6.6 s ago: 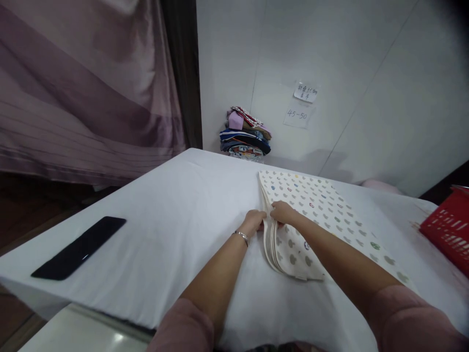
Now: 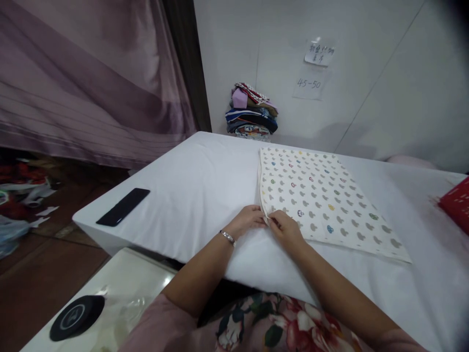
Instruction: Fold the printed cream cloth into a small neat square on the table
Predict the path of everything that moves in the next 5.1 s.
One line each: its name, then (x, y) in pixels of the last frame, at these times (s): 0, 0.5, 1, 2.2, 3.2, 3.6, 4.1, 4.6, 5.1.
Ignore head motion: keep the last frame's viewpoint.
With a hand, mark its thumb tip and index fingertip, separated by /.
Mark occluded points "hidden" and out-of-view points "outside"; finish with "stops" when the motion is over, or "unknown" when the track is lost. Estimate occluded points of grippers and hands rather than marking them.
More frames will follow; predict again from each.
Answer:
left hand: (269, 214)/(269, 213) (268, 214)/(268, 212) (268, 214)/(268, 213) (269, 213)/(268, 213) (259, 216)/(258, 218) (258, 217)/(256, 219) (257, 201)/(253, 206) (262, 176)/(260, 177) (264, 179)/(260, 180)
right hand: (270, 220)/(267, 222) (280, 215)/(275, 214) (269, 222)/(266, 222) (270, 220)/(267, 219) (275, 215)/(270, 206) (268, 211)/(264, 197) (260, 215)/(255, 203) (261, 216)/(255, 202) unknown

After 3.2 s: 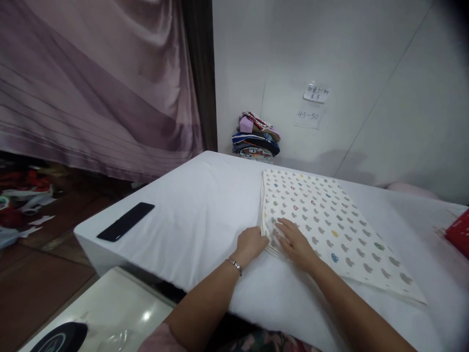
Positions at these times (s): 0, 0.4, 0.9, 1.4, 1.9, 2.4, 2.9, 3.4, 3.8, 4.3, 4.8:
left hand: (263, 239)/(261, 241) (261, 240)/(259, 242) (261, 223)/(256, 227) (266, 197)/(264, 198) (268, 200)/(263, 200) (268, 195)/(262, 199) (262, 195)/(260, 196) (262, 196)/(261, 195) (263, 193)/(263, 194) (268, 195)/(264, 196) (263, 195)/(261, 193)
right hand: (279, 238)/(274, 229) (272, 233)/(268, 219) (264, 237)/(259, 224) (265, 239)/(258, 223) unknown

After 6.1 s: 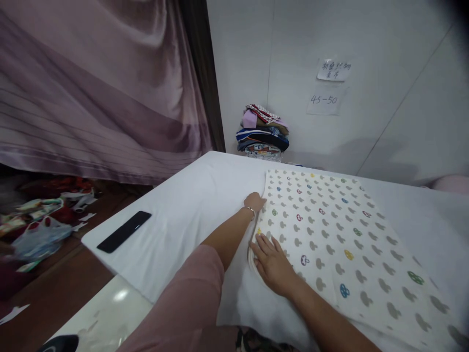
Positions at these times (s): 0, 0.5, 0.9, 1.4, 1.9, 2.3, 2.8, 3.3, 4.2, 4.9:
printed cream cloth: (325, 222) (325, 223) (326, 223) (323, 240) (315, 227) (314, 226) (317, 226) (350, 226) (362, 230) (357, 236)
left hand: (266, 201)/(260, 202) (265, 205)/(258, 205) (264, 205)/(258, 205) (263, 224)/(254, 225) (261, 195)/(249, 188) (264, 185)/(253, 176) (265, 180)/(258, 171) (266, 186)/(265, 184) (270, 190)/(267, 189) (263, 199)/(257, 196)
right hand: (257, 261)/(250, 244) (255, 277)/(250, 254) (275, 277)/(259, 262) (297, 351)/(286, 323) (321, 336)/(308, 305) (416, 286)/(426, 281) (417, 287)/(408, 286) outside outside/(381, 316) outside/(391, 332)

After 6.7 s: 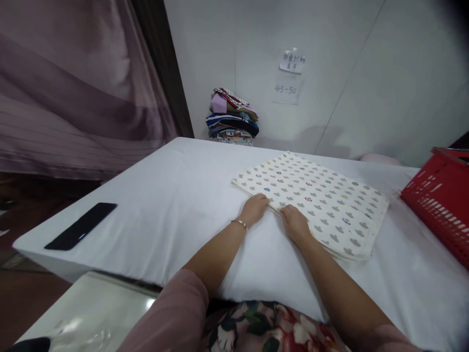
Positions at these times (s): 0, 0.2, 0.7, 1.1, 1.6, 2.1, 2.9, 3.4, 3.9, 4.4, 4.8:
printed cream cloth: (314, 194) (314, 194) (315, 196) (317, 195) (315, 191) (309, 191) (298, 192) stops
left hand: (267, 205)/(271, 205) (267, 204)/(270, 207) (264, 204)/(266, 207) (249, 196)/(253, 197) (238, 177)/(233, 172) unknown

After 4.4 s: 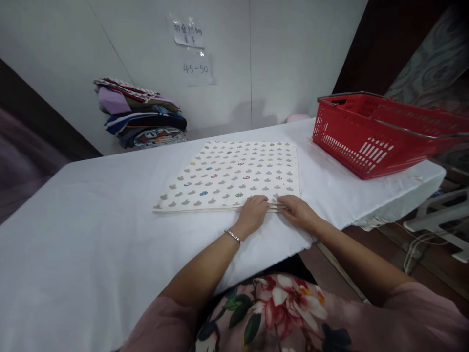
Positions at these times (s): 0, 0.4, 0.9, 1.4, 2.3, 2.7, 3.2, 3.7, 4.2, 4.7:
left hand: (268, 207)/(269, 209) (267, 207)/(267, 210) (265, 208)/(268, 211) (269, 214)/(271, 211) (271, 210)/(272, 205) (273, 203)/(272, 204) (274, 204)/(275, 203) (276, 209)/(276, 210) (277, 212)/(277, 213) (262, 210)/(266, 210)
right hand: (282, 209)/(274, 202) (282, 207)/(277, 207) (284, 207)/(278, 206) (283, 206)/(280, 207) (283, 205)/(278, 204) (288, 208)/(282, 208) (288, 213)/(281, 213) (291, 212)/(285, 211) (291, 212)/(285, 211) (291, 208)/(284, 206)

